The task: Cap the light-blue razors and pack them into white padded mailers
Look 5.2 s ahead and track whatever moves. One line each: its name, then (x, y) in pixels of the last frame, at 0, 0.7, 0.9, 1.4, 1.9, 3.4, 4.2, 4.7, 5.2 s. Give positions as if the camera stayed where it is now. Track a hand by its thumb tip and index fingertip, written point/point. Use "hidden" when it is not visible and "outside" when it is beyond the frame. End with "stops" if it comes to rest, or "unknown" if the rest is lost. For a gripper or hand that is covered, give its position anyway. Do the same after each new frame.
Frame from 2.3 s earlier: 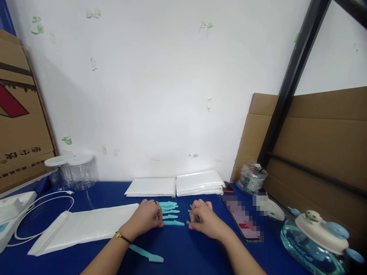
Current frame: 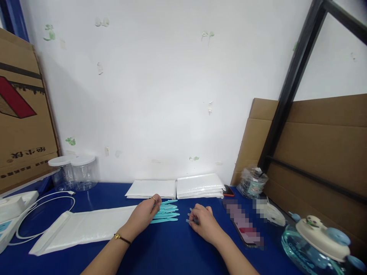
light-blue razor: (163, 220) (163, 220) (163, 220) (173, 218) (172, 240) stops
light-blue razor: hidden hidden hidden hidden (164, 220) (171, 230) stops
light-blue razor: hidden hidden hidden hidden hidden (166, 219) (172, 222) stops
clear plastic razor cap: (188, 221) (183, 212) (187, 210) (183, 218) (189, 238) stops
clear plastic razor cap: hidden hidden hidden hidden (199, 222) (186, 227) stops
clear plastic razor cap: hidden hidden hidden hidden hidden (196, 222) (189, 219) (189, 220) (188, 222)
left hand: (160, 202)/(159, 207) (166, 209)/(165, 214) (165, 207)/(164, 213) (168, 217)/(169, 223) (158, 222)/(161, 222) (161, 218)/(159, 222) (167, 223)/(169, 224) stops
right hand: (193, 222)/(191, 223) (189, 212)/(186, 212) (190, 210)/(188, 212) (187, 219)/(184, 220) (204, 222)/(202, 223) (201, 222)/(200, 223) (195, 219)/(190, 221) (194, 220)/(192, 224) (194, 223)/(191, 224)

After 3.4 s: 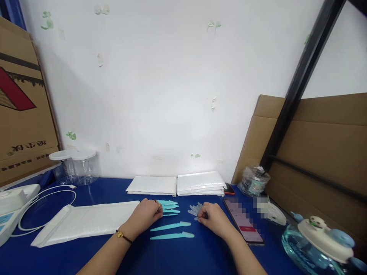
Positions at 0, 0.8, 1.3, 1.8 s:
light-blue razor: (166, 215) (172, 218) stops
clear plastic razor cap: (196, 218) (190, 216) (189, 216) (188, 219)
left hand: (161, 214)/(159, 218) (167, 219)/(169, 220) stops
right hand: (201, 219)/(200, 220) (195, 215)/(190, 218) (194, 217)/(191, 220) (194, 220)/(191, 220)

